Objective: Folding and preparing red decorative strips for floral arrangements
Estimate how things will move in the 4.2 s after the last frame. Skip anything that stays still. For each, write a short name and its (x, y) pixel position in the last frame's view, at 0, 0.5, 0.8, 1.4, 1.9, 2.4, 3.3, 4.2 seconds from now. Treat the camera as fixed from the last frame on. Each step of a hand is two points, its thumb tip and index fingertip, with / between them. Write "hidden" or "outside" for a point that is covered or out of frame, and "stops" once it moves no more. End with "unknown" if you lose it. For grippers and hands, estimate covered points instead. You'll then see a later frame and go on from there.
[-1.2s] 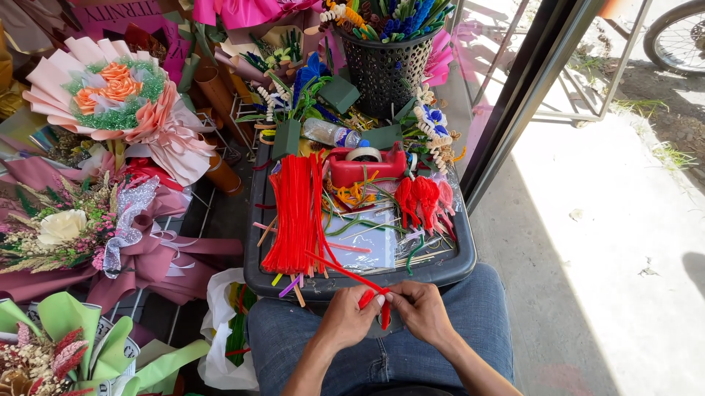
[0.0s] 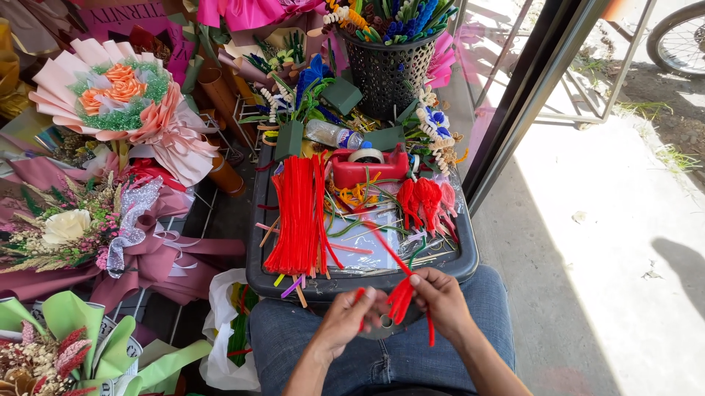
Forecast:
small bunch of red pipe cleaners: (402, 290) (385, 301) (389, 299) (390, 297) (383, 302) (385, 299) (389, 304) (371, 299)
left hand: (373, 291)/(387, 301) (377, 290)/(378, 282) (376, 290)/(382, 288) (368, 283)/(372, 297) (363, 273)/(367, 269) (383, 291)/(391, 284) (389, 300)/(392, 303) (368, 286)/(370, 294)
right hand: (412, 277)/(409, 285) (392, 296)/(386, 306) (397, 292)/(395, 305) (396, 291)/(395, 299) (386, 298)/(388, 308) (389, 293)/(387, 303) (392, 295)/(388, 297) (403, 310)/(402, 317)

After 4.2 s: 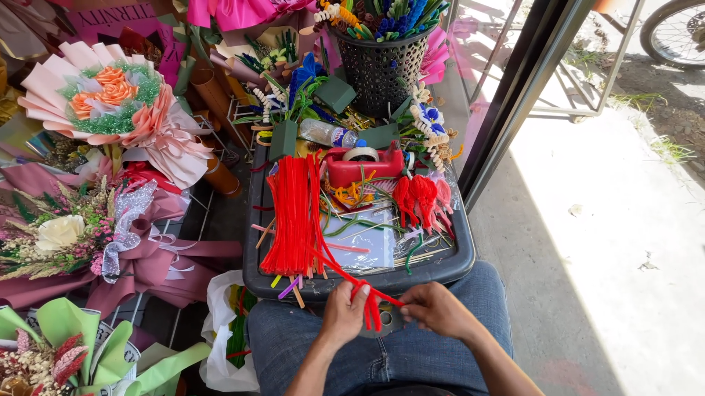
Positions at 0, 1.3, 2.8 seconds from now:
small bunch of red pipe cleaners: (370, 298) (391, 307) (411, 250)
left hand: (367, 285)/(369, 294) (397, 335)/(390, 348) (398, 291)/(404, 300)
right hand: (402, 308)/(400, 316) (376, 276)/(373, 267) (412, 257)/(403, 270)

